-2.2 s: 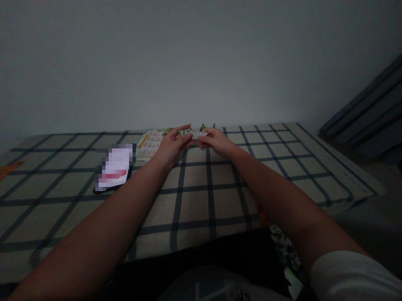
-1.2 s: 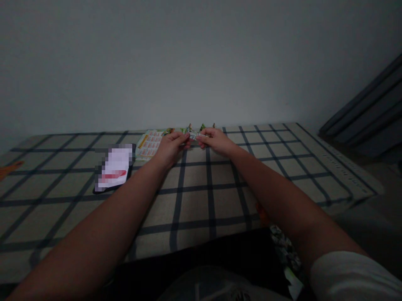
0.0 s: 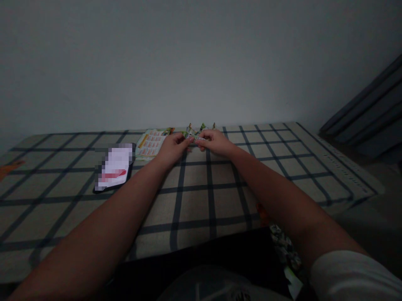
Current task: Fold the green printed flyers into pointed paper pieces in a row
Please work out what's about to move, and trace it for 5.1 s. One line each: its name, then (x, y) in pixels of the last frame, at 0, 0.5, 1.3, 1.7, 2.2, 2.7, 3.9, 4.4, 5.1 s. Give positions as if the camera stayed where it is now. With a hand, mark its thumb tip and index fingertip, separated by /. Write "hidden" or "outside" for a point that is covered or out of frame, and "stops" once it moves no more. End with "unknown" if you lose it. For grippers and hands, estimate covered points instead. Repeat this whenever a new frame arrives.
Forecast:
small folded green and white paper piece: (195, 137) (195, 136) (196, 141) (196, 143) stops
left hand: (195, 138)/(188, 146) (193, 132)/(193, 140) (196, 140)/(198, 140) (199, 141)/(199, 141) (199, 142)/(199, 140) (195, 144)/(194, 136) (197, 145)/(197, 135) unknown
right hand: (193, 142)/(199, 144) (194, 140)/(201, 144) (198, 139)/(198, 140) (197, 142)/(196, 143) (197, 141)/(199, 144) (195, 140)/(198, 140) (199, 144)/(201, 147) stops

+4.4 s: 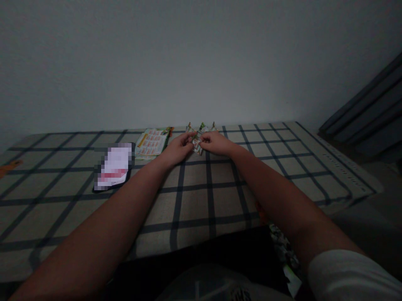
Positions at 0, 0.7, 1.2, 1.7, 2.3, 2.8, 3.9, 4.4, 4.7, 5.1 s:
small folded green and white paper piece: (197, 145) (196, 144) (196, 144) (195, 144) (194, 141) (195, 140) (177, 131) stops
right hand: (200, 145)/(202, 148) (199, 144)/(202, 147) (197, 144)/(201, 148) (197, 144)/(204, 149) (198, 141)/(203, 144) (199, 149)/(196, 149) stops

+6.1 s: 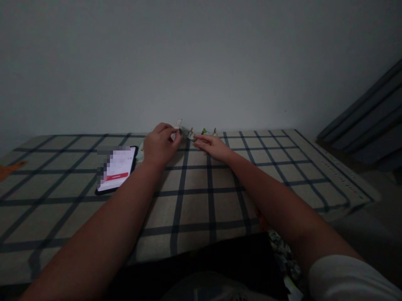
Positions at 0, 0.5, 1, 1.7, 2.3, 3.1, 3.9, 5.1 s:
green printed flyer: (179, 131) (190, 141) (197, 152) (197, 152) (198, 154) (195, 154) (189, 145) (196, 144)
left hand: (179, 133)/(178, 132) (198, 148)/(198, 142) (195, 138)/(193, 144) (196, 140)/(194, 143) (196, 143)/(195, 146) (194, 145)/(195, 145) (187, 140)/(185, 139) (197, 145)/(196, 142)
right hand: (196, 143)/(191, 140) (196, 136)/(194, 139) (200, 139)/(199, 134) (205, 130)/(206, 139) (204, 132)/(207, 139) (202, 131)/(207, 140) (199, 144)/(201, 142) (202, 132)/(205, 136)

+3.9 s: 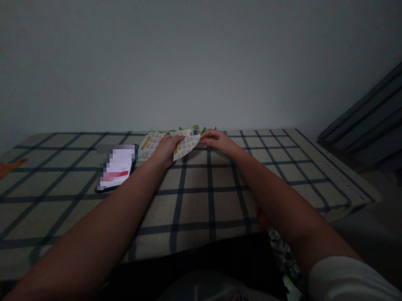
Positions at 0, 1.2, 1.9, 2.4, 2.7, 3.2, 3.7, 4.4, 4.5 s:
green printed flyer: (187, 142) (195, 141) (196, 141) (196, 141) (198, 147) (202, 151) (202, 150) (199, 139) (200, 139)
left hand: (187, 138)/(185, 137) (197, 143)/(196, 140) (197, 141)/(196, 140) (196, 141)/(196, 140) (196, 140)/(195, 140) (201, 148)/(200, 148) (200, 147)/(198, 148) (195, 139)/(194, 140) (195, 139)/(194, 140)
right hand: (199, 142)/(201, 141) (202, 131)/(205, 135) (204, 131)/(204, 135) (203, 131)/(205, 136) (202, 136)/(203, 139) stops

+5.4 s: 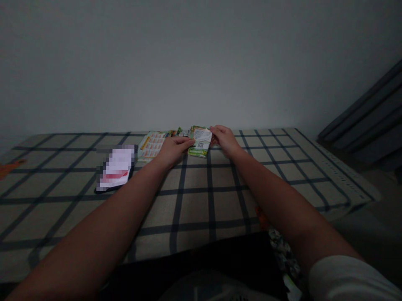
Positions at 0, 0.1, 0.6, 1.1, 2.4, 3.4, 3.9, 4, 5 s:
green printed flyer: (200, 141) (199, 141) (198, 136) (195, 134) (191, 134) (197, 141) (191, 137) (191, 137) (196, 139)
right hand: (207, 125)/(210, 135) (205, 126)/(208, 135) (201, 134)/(207, 139) (201, 135)/(201, 137) (200, 140)/(201, 140) (201, 137)/(204, 137) (201, 139)/(200, 131) (200, 142)/(198, 135) (198, 136)/(202, 137)

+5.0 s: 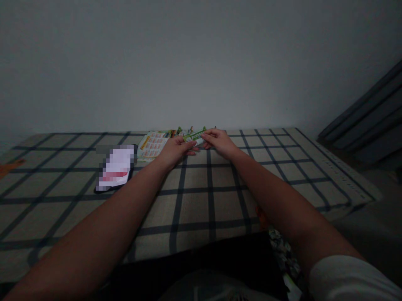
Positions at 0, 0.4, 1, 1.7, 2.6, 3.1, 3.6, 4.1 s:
green printed flyer: (197, 139) (197, 141) (199, 148) (196, 143) (195, 148) (197, 141) (196, 141) (195, 139)
left hand: (199, 143)/(198, 142) (199, 143)/(197, 143) (200, 149)/(196, 149) (196, 143)/(191, 147) (192, 139)/(190, 144) (197, 142)/(191, 150) stops
right hand: (199, 136)/(202, 137) (200, 138)/(202, 139) (199, 143)/(201, 144) (198, 138)/(201, 142) (196, 144)/(201, 148) (198, 138)/(202, 143) (199, 141)/(203, 143) (198, 141)/(200, 141)

